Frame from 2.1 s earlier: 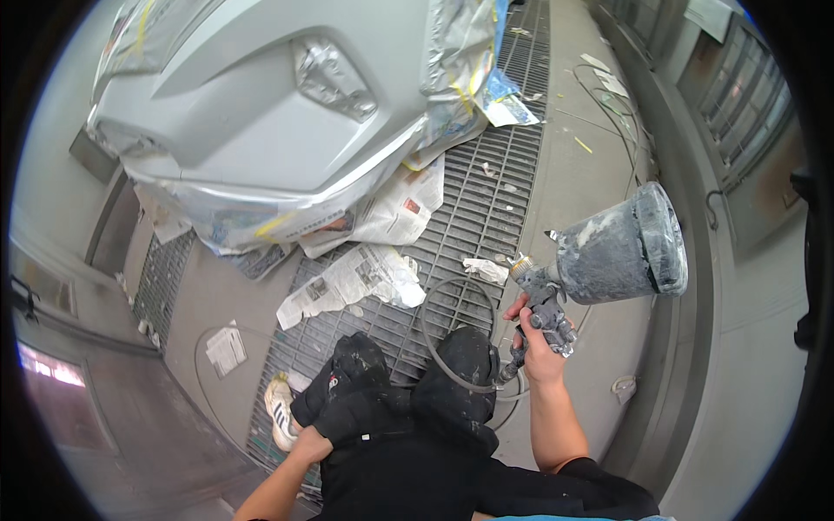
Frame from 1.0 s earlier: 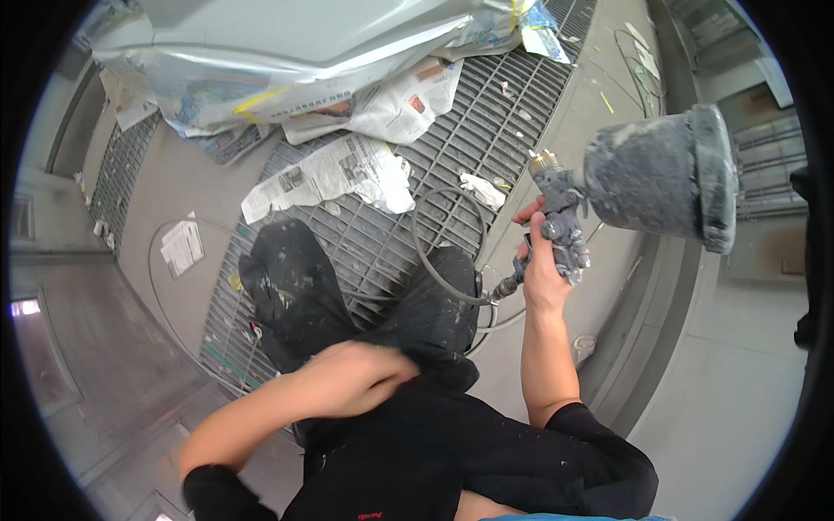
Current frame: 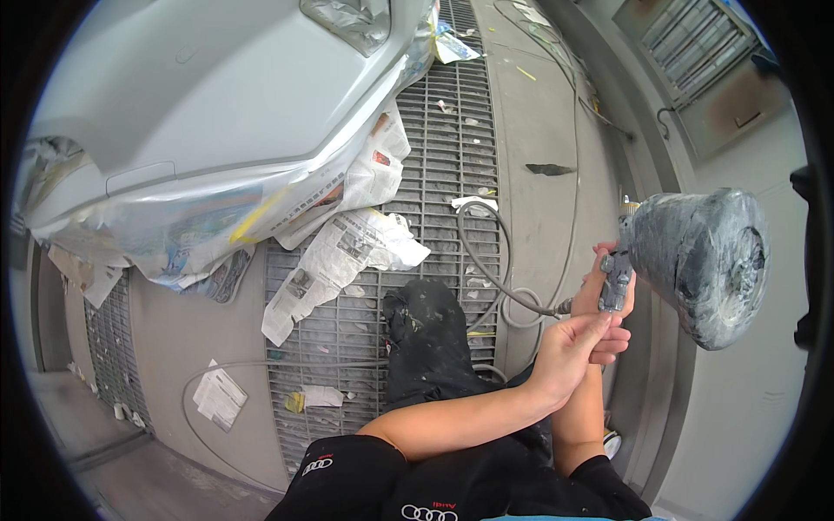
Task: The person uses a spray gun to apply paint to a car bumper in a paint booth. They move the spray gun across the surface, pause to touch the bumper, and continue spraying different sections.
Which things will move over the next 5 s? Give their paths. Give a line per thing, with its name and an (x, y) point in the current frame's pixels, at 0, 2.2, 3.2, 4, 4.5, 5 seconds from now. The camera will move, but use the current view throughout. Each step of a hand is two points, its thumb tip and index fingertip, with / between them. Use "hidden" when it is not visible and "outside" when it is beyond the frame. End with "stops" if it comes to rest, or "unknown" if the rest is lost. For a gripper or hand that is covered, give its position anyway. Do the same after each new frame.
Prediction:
gray paint spray gun with cup: (628, 254) (714, 160) (490, 135) (557, 106) (512, 99) (467, 62)
gray air hose: (472, 258) (478, 299) (442, 220) (504, 230) (467, 296) (469, 279)
left hand: (605, 317)/(618, 325) (425, 293)/(411, 288) (495, 149)/(504, 151) (514, 219)/(493, 213) (420, 297)/(414, 311) (435, 278)/(433, 294)
right hand: (602, 253)/(606, 248) (719, 121)/(699, 102) (469, 138)/(471, 140) (538, 121)/(534, 118) (504, 121)/(501, 122) (461, 82)/(457, 85)

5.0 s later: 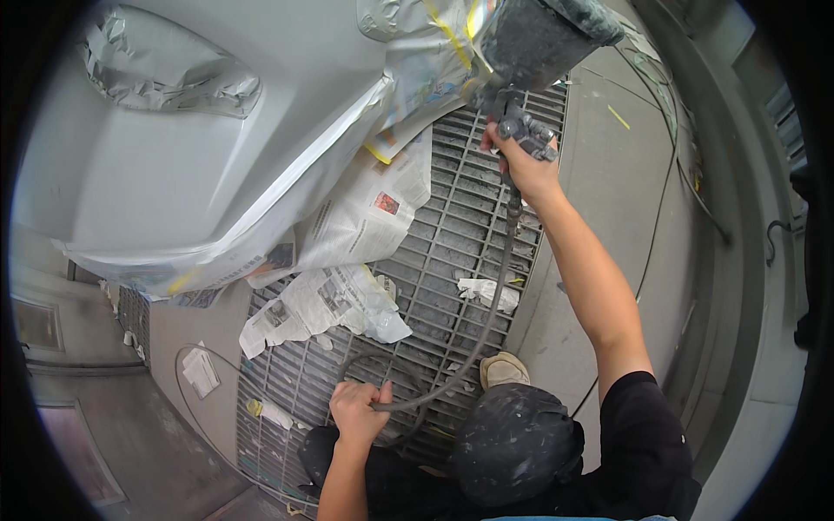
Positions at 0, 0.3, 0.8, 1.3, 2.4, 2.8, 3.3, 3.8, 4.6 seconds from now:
gray paint spray gun with cup: (506, 94) (480, 106) (401, 234) (522, 104) hidden hidden hidden hidden hidden
gray air hose: (443, 388) (435, 397) (409, 446) (451, 412) (443, 426) (484, 402) (519, 469) hidden hidden
left hand: (387, 385)/(373, 403) (375, 398)/(362, 415) (349, 441)/(338, 457) (389, 404)/(374, 420) (341, 398)/(336, 424) (373, 380)/(363, 409) (404, 418)/(380, 445) outside unknown
right hand: (488, 128)/(484, 130) (462, 135)/(459, 140) (387, 264)/(379, 256) (502, 142)/(497, 139) outside unknown

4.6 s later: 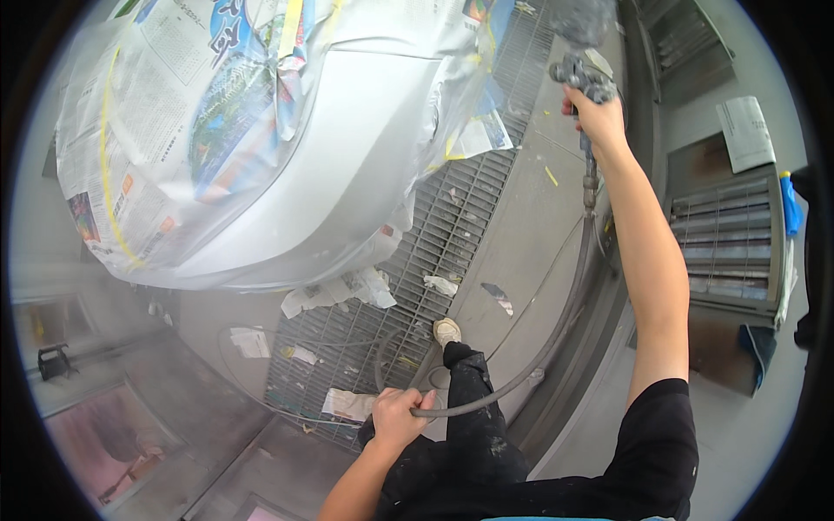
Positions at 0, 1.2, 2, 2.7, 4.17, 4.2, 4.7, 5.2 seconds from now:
gray paint spray gun with cup: (579, 68) (185, 349) (315, 343) (377, 324) (330, 314) (315, 316) (309, 327) (179, 301)
gray air hose: (493, 397) (289, 470) (312, 377) (322, 364) (287, 368) (283, 369) (250, 378) (165, 349)
left hand: (433, 394)/(416, 408) (263, 437)/(251, 441) (284, 360)/(277, 366) (299, 355)/(290, 359) (257, 343)/(254, 351) (253, 343)/(249, 351) (221, 351)/(215, 355) (150, 332)/(146, 336)
right hand: (561, 83)/(561, 91) (197, 377)/(204, 372) (308, 347)/(309, 338) (367, 316)/(371, 314) (324, 321)/(326, 316) (309, 325)/(310, 318) (296, 325)/(296, 324) (176, 296)/(175, 294)

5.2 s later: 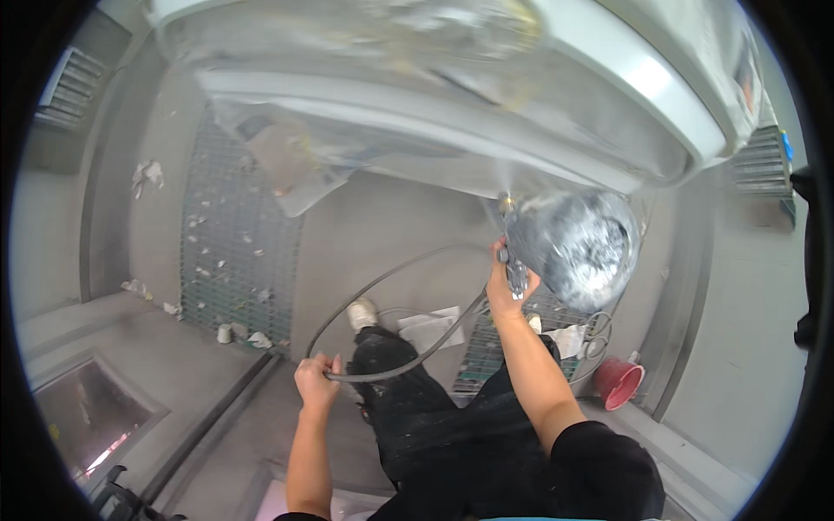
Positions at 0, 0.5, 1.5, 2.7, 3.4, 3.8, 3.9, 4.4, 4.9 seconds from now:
gray paint spray gun with cup: (524, 247) (186, 121) (629, 235) (744, 241) hidden hidden hidden (142, 70) (342, 220)
gray air hose: (397, 371) (266, 358) (352, 289) (530, 413) (272, 426) (159, 393) (159, 382) (179, 327) (214, 296)
left hand: (338, 359)/(329, 370) (240, 373)/(241, 391) (302, 325)/(287, 332) (495, 427)/(472, 417) (212, 374)/(201, 349) (128, 346)/(127, 329) (125, 338)/(124, 322) (134, 310)/(127, 298) (176, 294)/(169, 282)
right hand: (493, 247)/(496, 243) (200, 156)/(206, 130) (615, 225)/(611, 222) (734, 241)/(731, 245) unknown

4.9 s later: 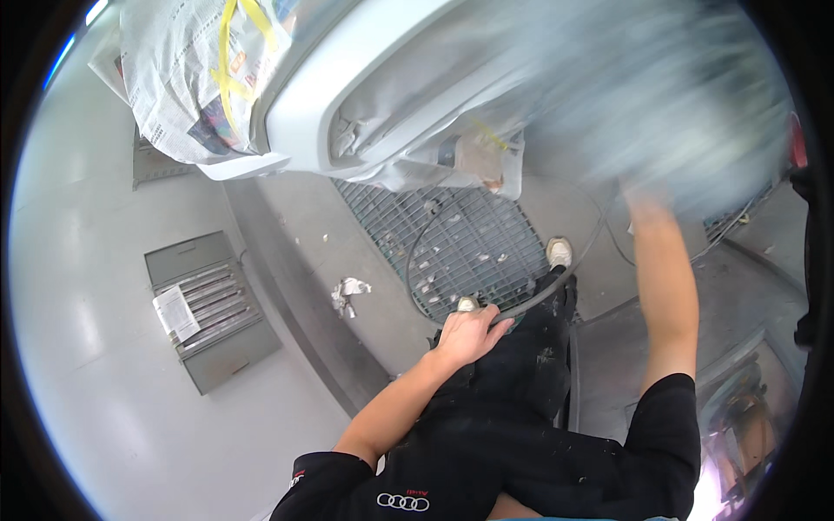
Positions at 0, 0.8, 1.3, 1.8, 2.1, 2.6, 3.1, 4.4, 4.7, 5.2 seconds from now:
gray paint spray gun with cup: (639, 124) (474, 225) (335, 203) (386, 240) (360, 234) (331, 243) (258, 250) (182, 197) (181, 227) (226, 193)
gray air hose: (541, 294) (393, 298) (333, 265) (342, 279) (340, 278) (342, 278) (332, 285) (262, 241) (266, 241) (276, 224)
left hand: (508, 322)/(491, 321) (378, 300)/(372, 295) (322, 266)/(316, 264) (332, 274)/(327, 268) (328, 272)/(323, 266) (329, 273)/(324, 268) (319, 276)/(316, 270) (261, 227)/(259, 215) (267, 224)/(266, 213) (272, 212)/(270, 203)
right hand: (595, 105)/(603, 76) (458, 229)/(471, 214) (339, 211)/(339, 202) (381, 238)/(387, 236) (358, 233)/(366, 231) (332, 236)/(341, 233) (228, 238)/(236, 233) (166, 180)/(172, 181) (184, 217)/(190, 218) (228, 202)/(234, 201)

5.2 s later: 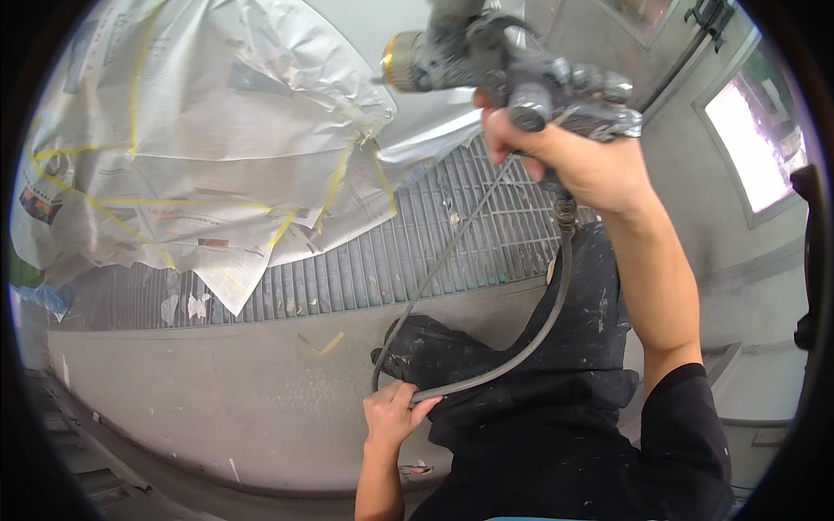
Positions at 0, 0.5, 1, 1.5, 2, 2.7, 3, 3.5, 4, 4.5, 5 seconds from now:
gray paint spray gun with cup: (489, 63) (523, 161) (555, 155) (595, 115) (630, 74) (644, 101) (640, 99) (634, 104) (630, 104) (617, 106) (622, 108)
gray air hose: (489, 376) (468, 372) (505, 323) (539, 256) (507, 220) (531, 203) (530, 211) (545, 199) stops
left hand: (441, 395)/(413, 395) (426, 394)/(400, 393) (477, 348)/(453, 352) (497, 291)/(478, 306) (501, 271)/(501, 278) (522, 226)/(512, 226) (511, 212)/(504, 223) (543, 222)/(511, 215) (526, 213)/(505, 220) (509, 222)/(500, 231) (511, 217)/(502, 226)
right hand: (519, 115)/(513, 118) (513, 194)/(507, 185) (544, 173)/(542, 173) (588, 128)/(582, 128) (626, 88)/(612, 82) (642, 114)/(629, 111) (638, 111)/(625, 109) (631, 117)/(621, 114) (631, 116)/(616, 117) (619, 114)/(607, 121) (622, 116)/(612, 123)

